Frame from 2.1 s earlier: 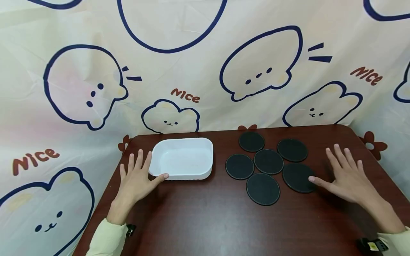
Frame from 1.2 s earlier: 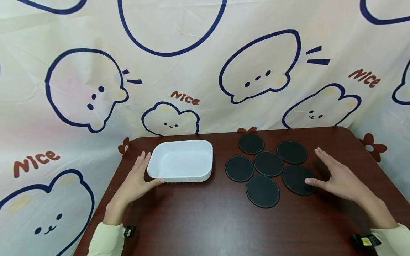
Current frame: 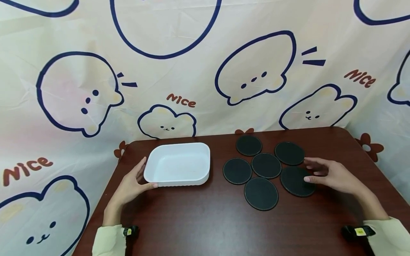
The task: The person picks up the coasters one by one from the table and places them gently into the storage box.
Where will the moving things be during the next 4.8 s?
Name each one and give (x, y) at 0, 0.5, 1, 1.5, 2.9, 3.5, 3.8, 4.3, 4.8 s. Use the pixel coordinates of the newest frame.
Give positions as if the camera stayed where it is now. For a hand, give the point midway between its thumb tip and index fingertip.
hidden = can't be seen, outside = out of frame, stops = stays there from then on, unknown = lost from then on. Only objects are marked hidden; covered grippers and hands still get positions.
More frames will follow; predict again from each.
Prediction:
round black coaster: (297, 181) (297, 181) (299, 182) (300, 183) (286, 158) (275, 156) (266, 154) (256, 152) (245, 150)
right hand: (300, 168) (296, 172) (297, 175) (300, 176) (293, 156) (284, 151) (274, 150) (264, 149) (253, 147)

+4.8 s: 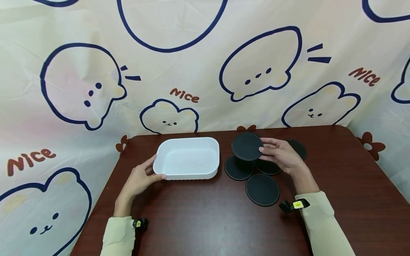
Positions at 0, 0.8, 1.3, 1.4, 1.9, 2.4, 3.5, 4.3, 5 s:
round black coaster: (247, 146) (223, 147) (210, 149) (208, 149) (207, 152) (201, 153) (199, 157) (202, 164) (202, 164)
right hand: (255, 144) (232, 143) (218, 144) (216, 145) (214, 147) (209, 148) (204, 150) (213, 150) (241, 153)

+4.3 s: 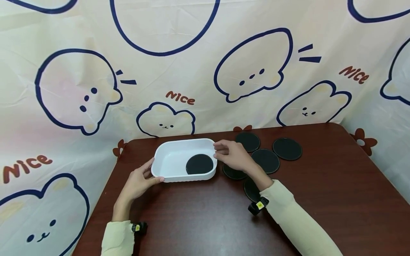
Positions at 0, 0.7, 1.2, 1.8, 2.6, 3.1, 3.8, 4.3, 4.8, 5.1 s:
right hand: (209, 150) (237, 152) (256, 154) (281, 148) (296, 142) (291, 141) (286, 147) (288, 144) (291, 144) (292, 143)

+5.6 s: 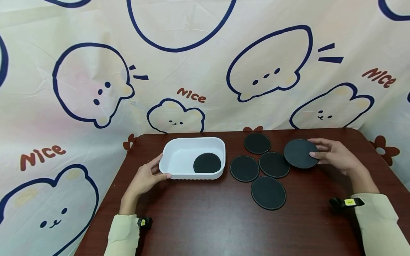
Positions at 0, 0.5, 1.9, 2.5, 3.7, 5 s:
round black coaster: (301, 154) (298, 152) (293, 146) (281, 141) (258, 141) (224, 146)
right hand: (304, 146) (303, 145) (300, 140) (288, 137) (266, 135) (232, 140)

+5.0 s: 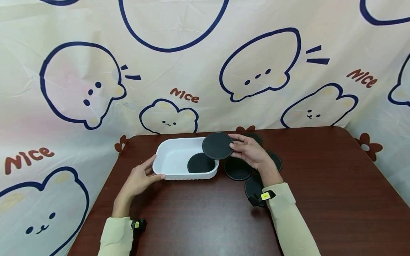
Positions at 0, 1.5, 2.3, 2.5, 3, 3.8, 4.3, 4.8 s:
round black coaster: (218, 146) (202, 155) (203, 159) (203, 159) (202, 163) stops
round black coaster: (274, 161) (274, 161) (274, 161) (274, 161) (274, 161) (274, 161) (274, 161) (266, 162)
right hand: (225, 139) (207, 146) (203, 151) (202, 151) (216, 149) (252, 152) (265, 151) (265, 157)

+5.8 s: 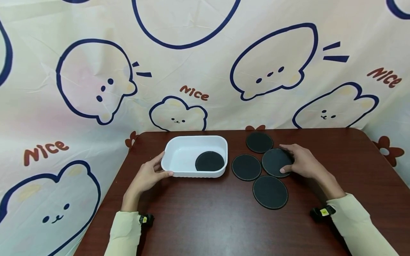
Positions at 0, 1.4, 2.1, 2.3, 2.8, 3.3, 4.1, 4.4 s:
round black coaster: (277, 162) (277, 162) (277, 157) (278, 156) (280, 151) (282, 149) (273, 147) (268, 145)
right hand: (275, 157) (279, 154) (283, 150) (284, 149) (288, 145) (290, 145) (282, 142) (276, 142)

